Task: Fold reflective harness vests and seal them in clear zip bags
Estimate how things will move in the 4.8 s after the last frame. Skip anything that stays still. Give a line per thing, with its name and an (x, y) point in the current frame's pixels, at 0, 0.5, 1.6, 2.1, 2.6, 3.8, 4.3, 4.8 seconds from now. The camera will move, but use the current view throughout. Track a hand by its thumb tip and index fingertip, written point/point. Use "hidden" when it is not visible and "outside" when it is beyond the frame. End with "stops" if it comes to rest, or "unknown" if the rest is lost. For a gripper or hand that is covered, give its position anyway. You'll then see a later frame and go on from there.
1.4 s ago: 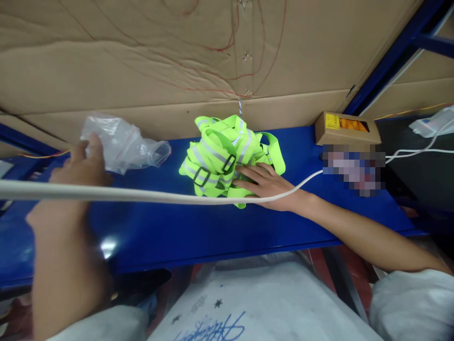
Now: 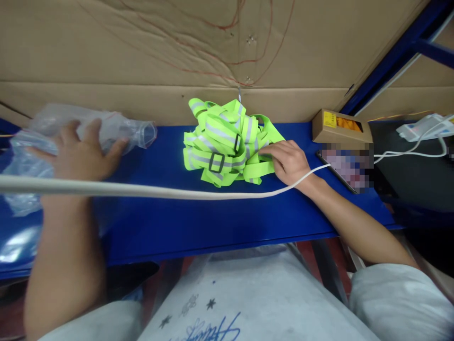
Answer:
clear zip bag: (96, 127) (86, 118) stops
clear zip bag: (25, 172) (25, 172) (25, 172) (25, 172) (25, 172) (25, 172) (54, 181) outside
neon reflective harness vest: (217, 154) (217, 154) (218, 156) (212, 160) (141, 147) (179, 169) stops
bunched neon reflective vests: (245, 131) (245, 131) (245, 131) (245, 131) (240, 141) stops
left hand: (126, 136)/(99, 121) (117, 135)/(90, 120) (211, 174)/(208, 153) (198, 163)/(191, 159) (76, 103)/(92, 118) (130, 137)/(115, 116) (91, 166)/(60, 168) outside
right hand: (274, 159)/(258, 155) (271, 154)/(259, 148) (262, 160)/(255, 152) (248, 179)/(242, 164) (280, 141)/(282, 142) (253, 177)/(250, 148) stops

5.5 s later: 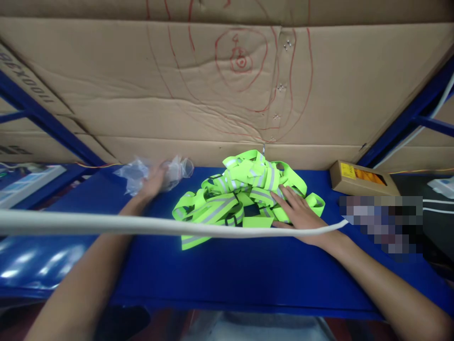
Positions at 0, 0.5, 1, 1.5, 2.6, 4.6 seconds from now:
clear zip bag: (138, 176) (141, 179) (134, 195) stops
neon reflective harness vest: (209, 207) (209, 207) (209, 207) (213, 204) (213, 206) (232, 166)
left hand: (172, 168)/(169, 163) (177, 172)/(166, 164) (182, 166)/(178, 153) (234, 222)/(240, 197) (207, 189)/(209, 176) (133, 162)/(132, 165)
right hand: (273, 221)/(271, 193) (274, 222)/(272, 194) (275, 222)/(272, 194) (277, 221)/(273, 194) (270, 224)/(268, 197) (317, 92)/(299, 93)

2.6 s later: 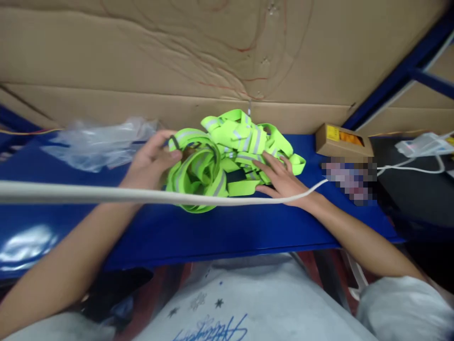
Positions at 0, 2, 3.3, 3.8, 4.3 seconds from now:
neon reflective harness vest: (197, 170) (215, 123) (183, 172) (201, 159) (198, 159)
left hand: (187, 151)/(188, 138) (69, 110)/(72, 116) (131, 118)/(163, 144) (180, 139)/(177, 130) (178, 138)/(154, 110)
right hand: (258, 187)/(256, 162) (321, 20)/(298, 24) (191, 137)/(200, 134) (217, 147)/(189, 115) (211, 145)/(192, 124)

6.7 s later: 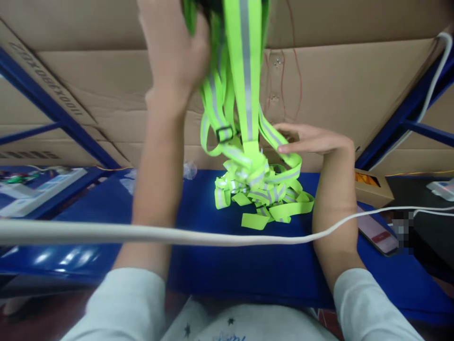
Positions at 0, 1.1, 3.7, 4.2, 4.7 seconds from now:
neon reflective harness vest: (241, 95) (258, 205) (247, 181) (251, 178) (232, 202)
left hand: (195, 14)/outside (244, 222)/(242, 209) unknown
right hand: (278, 155)/(262, 136) (260, 228)/(248, 203) (411, 155)/(398, 168) (405, 150)/(412, 161) (313, 188)/(315, 178)

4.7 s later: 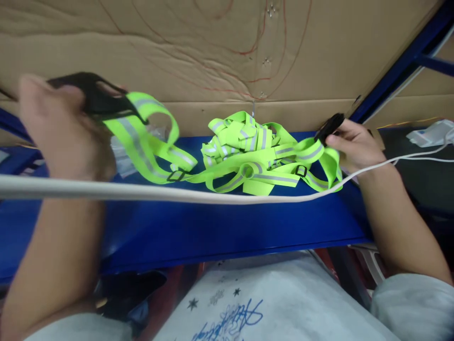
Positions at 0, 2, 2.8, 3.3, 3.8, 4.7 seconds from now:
neon reflective harness vest: (227, 169) (223, 122) (217, 140) (213, 131) (216, 134) (220, 135)
right hand: (322, 141)/(321, 131) (295, 159)/(290, 133) (296, 163)/(292, 151) (297, 153)/(296, 142) (303, 147)/(303, 143) (309, 141)/(308, 130)

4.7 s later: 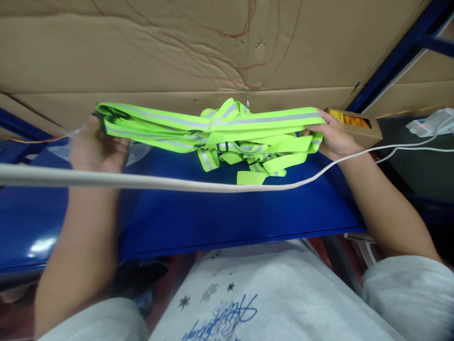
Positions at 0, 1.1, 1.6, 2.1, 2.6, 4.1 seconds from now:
neon reflective harness vest: (211, 127) (205, 131) (203, 132) (225, 119) (233, 129) (206, 138)
left hand: (99, 115)/(101, 111) (102, 117)/(101, 111) (92, 114)/(94, 108) (110, 117)/(110, 109) (133, 126)/(131, 120) (115, 117)/(107, 111)
right hand: (302, 131)/(303, 121) (301, 119)/(301, 121) (295, 128)/(305, 119) unknown

